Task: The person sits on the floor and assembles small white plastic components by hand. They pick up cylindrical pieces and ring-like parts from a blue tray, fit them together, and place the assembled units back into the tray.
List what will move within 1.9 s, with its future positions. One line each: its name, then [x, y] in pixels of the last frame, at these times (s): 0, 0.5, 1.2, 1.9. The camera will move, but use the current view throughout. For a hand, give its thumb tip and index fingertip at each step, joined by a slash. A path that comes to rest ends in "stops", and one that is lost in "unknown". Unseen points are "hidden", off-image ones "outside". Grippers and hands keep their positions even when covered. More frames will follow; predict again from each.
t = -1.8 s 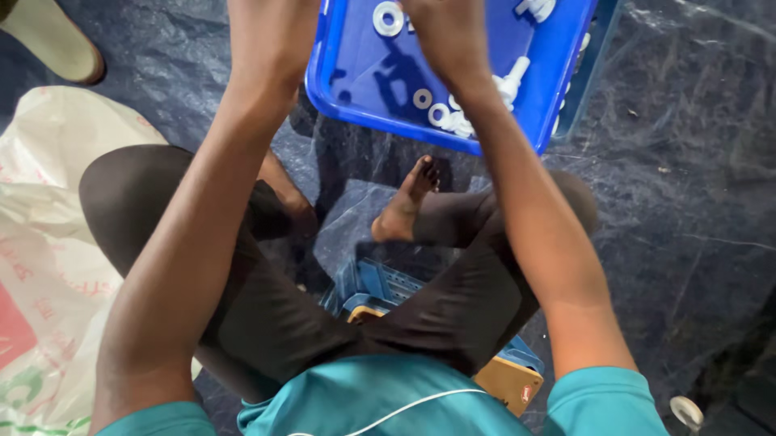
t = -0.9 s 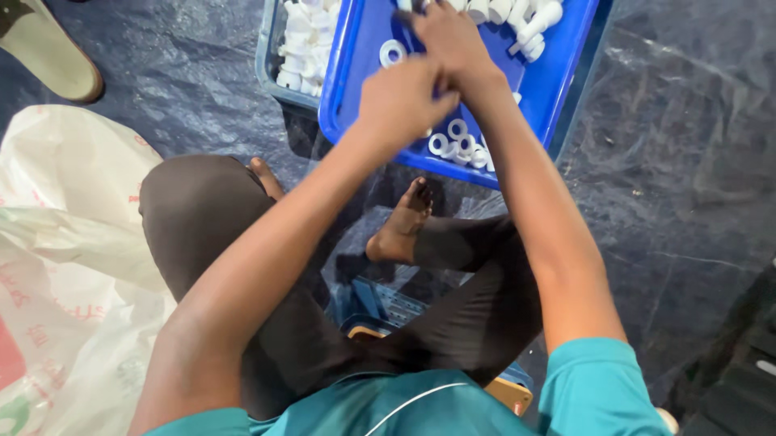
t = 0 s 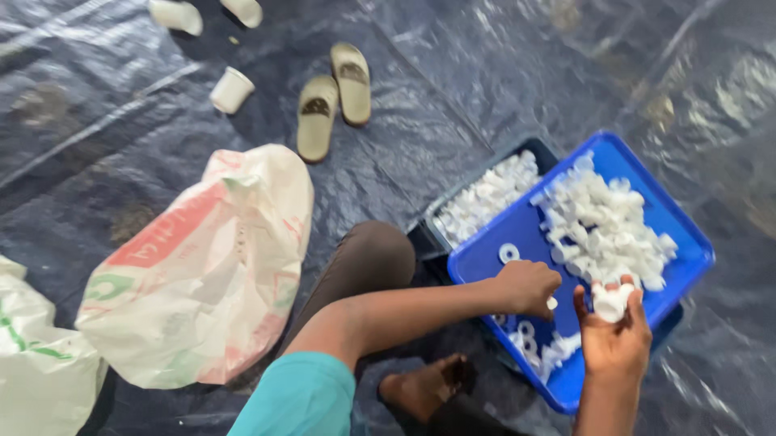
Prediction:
white plastic valve fitting: [610, 300] [558, 278] [544, 289] [530, 300]
small white plastic plug: [552, 303] [518, 222] [525, 256] hidden
left hand: [547, 320]/[541, 298] [531, 237]/[506, 232] [527, 256]/[533, 245] [519, 289]/[552, 269]
right hand: [639, 290]/[627, 275] [580, 253]/[559, 255] [537, 258]/[531, 270] [569, 266]/[540, 274]

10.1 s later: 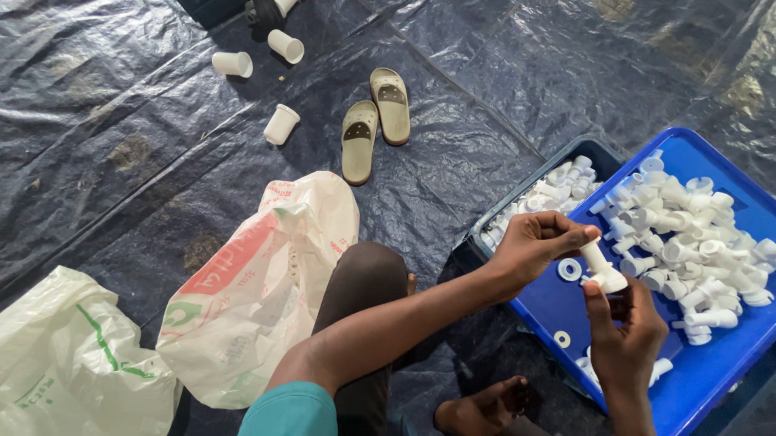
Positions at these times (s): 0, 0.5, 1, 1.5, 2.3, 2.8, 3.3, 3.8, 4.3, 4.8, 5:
white plastic valve fitting: [601, 268] [597, 265] [600, 282] [591, 267] [582, 254] [581, 267] [600, 288] [622, 303] [605, 279] [592, 284] [612, 288]
left hand: [588, 235]/[588, 242] [587, 231]/[588, 234] [595, 250]/[592, 253] [575, 232]/[572, 241] [574, 220]/[573, 228] [581, 231]/[576, 232] [591, 250]/[588, 252] [612, 269]/[612, 267] [606, 252]/[602, 275] [611, 257]/[618, 259] [610, 248]/[633, 263]
right hand: [600, 285]/[597, 287] [619, 283]/[602, 267] [633, 283]/[588, 288] [574, 284]/[622, 261] [587, 281]/[590, 269] [554, 292]/[598, 269] [584, 296]/[613, 300] [636, 287]/[612, 337] [621, 285]/[618, 294] [620, 288]/[599, 292] [629, 290]/[599, 284]

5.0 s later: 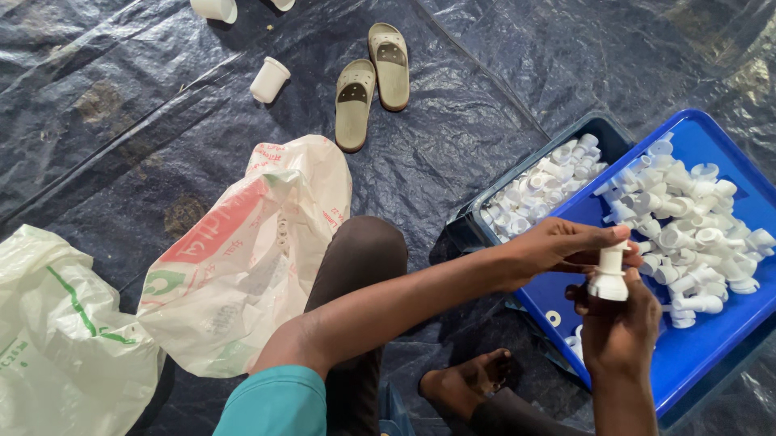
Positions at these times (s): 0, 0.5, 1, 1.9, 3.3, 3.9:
white plastic valve fitting: [610, 271] [632, 292] [615, 269] [619, 285] hidden hidden
left hand: [614, 231]/[633, 248] [629, 254]/[654, 270] [624, 249]/[632, 244] [616, 251]/[644, 240] [563, 220]/[557, 211] [544, 275]/[547, 276]
right hand: [627, 274]/[597, 267] [634, 288]/[615, 295] [647, 270]/[617, 276] [642, 278]/[611, 291] [547, 313]/[541, 293] [589, 297]/[592, 284]

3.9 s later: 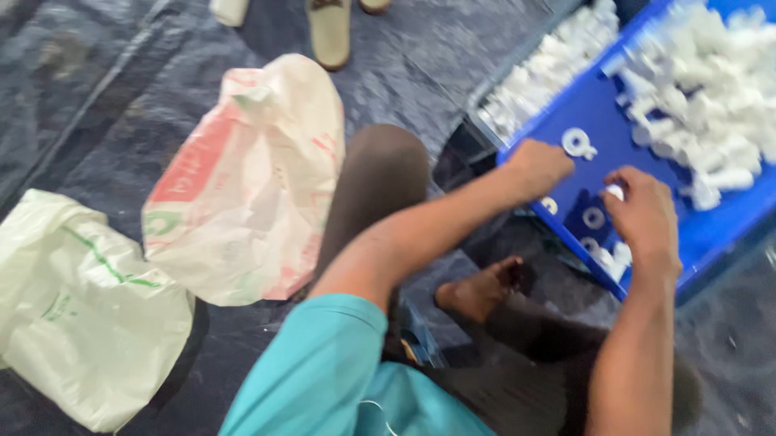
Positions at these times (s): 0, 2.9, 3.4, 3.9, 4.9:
white plastic valve fitting: hidden hidden hidden [620, 101] [617, 122]

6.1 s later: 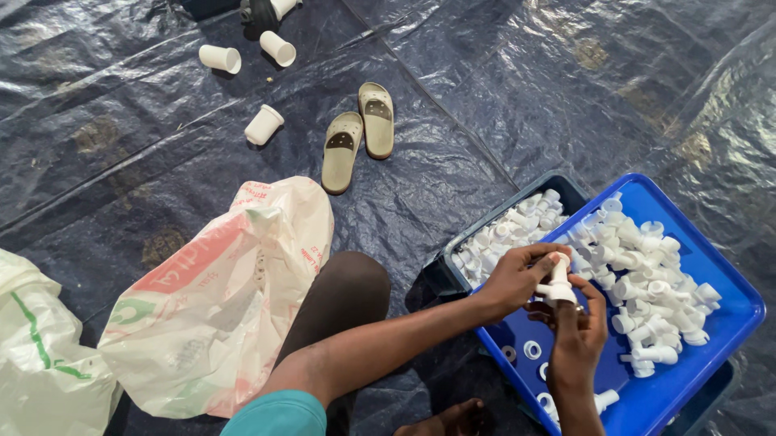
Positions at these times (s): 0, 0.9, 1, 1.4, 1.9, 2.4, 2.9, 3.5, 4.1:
white plastic valve fitting: [558, 281] [559, 286] [564, 286] [544, 293] [549, 288] [520, 270] [535, 285] [547, 285] [530, 283]
left hand: [557, 258]/[571, 258] [556, 262]/[564, 261] [554, 261]/[565, 262] [552, 269]/[558, 268] [551, 267]/[556, 264] [515, 246]/[519, 240] [536, 259]/[539, 249] [542, 251]/[551, 251] [534, 245]/[507, 275]
right hand: [565, 297]/[568, 279] [567, 298]/[562, 273] [571, 295]/[561, 271] [548, 302]/[556, 275] [558, 297]/[546, 274] [516, 297]/[541, 274] [524, 300]/[542, 289] [571, 293]/[538, 304] [524, 302]/[551, 286]

